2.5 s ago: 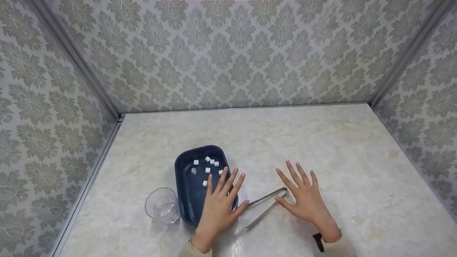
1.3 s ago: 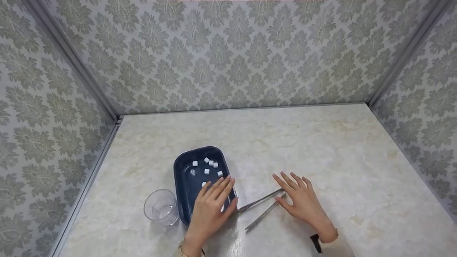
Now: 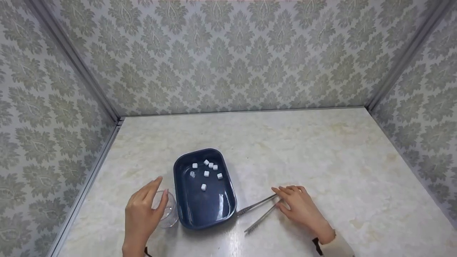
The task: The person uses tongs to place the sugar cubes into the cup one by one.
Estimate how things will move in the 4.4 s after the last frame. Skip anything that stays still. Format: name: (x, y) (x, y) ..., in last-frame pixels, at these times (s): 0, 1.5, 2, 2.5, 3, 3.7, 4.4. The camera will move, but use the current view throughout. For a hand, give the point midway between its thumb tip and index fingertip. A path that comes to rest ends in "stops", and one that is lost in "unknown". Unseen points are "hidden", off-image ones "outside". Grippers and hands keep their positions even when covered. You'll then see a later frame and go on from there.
left hand: (161, 183) (161, 200) stops
right hand: (270, 194) (260, 203) (259, 204) (260, 205) (262, 209) (265, 213) (269, 214)

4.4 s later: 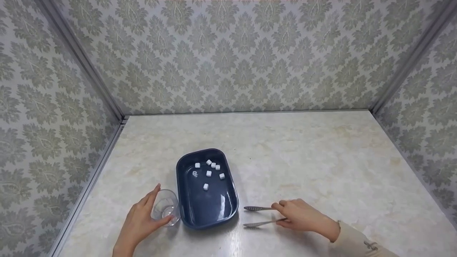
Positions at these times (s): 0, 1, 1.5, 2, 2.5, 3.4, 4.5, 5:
metal tongs: (271, 213) (277, 213) (281, 205) (281, 195) (277, 188) (262, 172) (229, 158) (219, 158)
right hand: (270, 215) (277, 214) (280, 207) (280, 196) (277, 189) (263, 174) (231, 160) (221, 159)

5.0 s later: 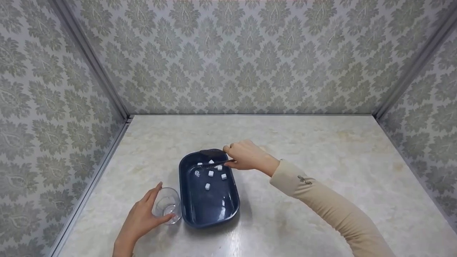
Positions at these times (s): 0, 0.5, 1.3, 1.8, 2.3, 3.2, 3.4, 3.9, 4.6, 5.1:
metal tongs: (221, 158) (217, 161) (216, 172) (216, 178) (216, 181) (217, 182) (219, 180) (223, 178) (229, 176) (233, 174)
white sugar cube: (208, 186) (208, 186) (208, 186) (208, 186) (208, 186) (208, 186) (209, 185) (211, 184) (214, 181) (217, 178)
right hand: (223, 159) (221, 163) (220, 173) (221, 178) (222, 179) (224, 178) (226, 176) (230, 177) (235, 176) (240, 175)

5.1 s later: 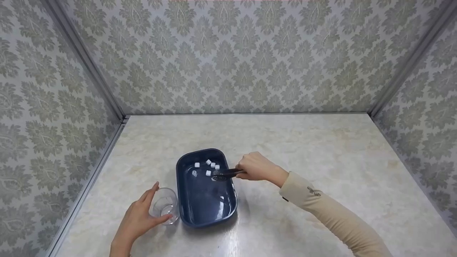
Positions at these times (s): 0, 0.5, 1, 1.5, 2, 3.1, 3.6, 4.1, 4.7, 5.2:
metal tongs: (231, 173) (230, 169) (224, 165) (217, 165) (203, 169) (182, 186) (181, 190) (180, 189) (188, 184) (198, 181)
white sugar cube: (214, 178) (211, 172) (203, 168) (195, 167) (180, 172) (161, 192) (162, 210) stops
right hand: (237, 174) (238, 171) (234, 167) (228, 167) (211, 170) (193, 185) (189, 188) (189, 188) (197, 183) (206, 180)

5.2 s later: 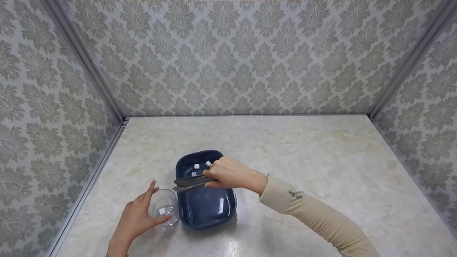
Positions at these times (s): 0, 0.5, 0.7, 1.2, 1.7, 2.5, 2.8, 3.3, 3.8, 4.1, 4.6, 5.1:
metal tongs: (197, 182) (204, 177) (207, 175) (213, 167) (216, 160) (215, 161) (216, 162) (215, 168) (215, 171) (216, 172) stops
right hand: (205, 181) (212, 177) (214, 174) (221, 167) (222, 162) (221, 162) (221, 161) (221, 166) (221, 169) (221, 169) (222, 169) (225, 170)

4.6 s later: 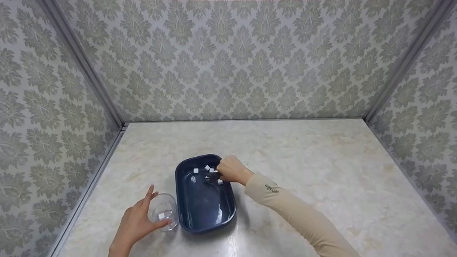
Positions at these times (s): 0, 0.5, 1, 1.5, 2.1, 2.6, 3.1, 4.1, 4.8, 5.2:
metal tongs: (215, 176) (218, 176) (222, 179) (223, 179) (223, 182) (225, 177) (217, 170) (190, 178) (177, 191) (176, 194)
white sugar cube: (207, 178) (209, 178) (211, 180) (211, 181) (209, 185) (207, 179) (198, 171) (169, 180) (156, 196) (157, 199)
right hand: (221, 173) (224, 174) (227, 177) (229, 178) (230, 182) (231, 178) (228, 171) (200, 179) (187, 191) (186, 193)

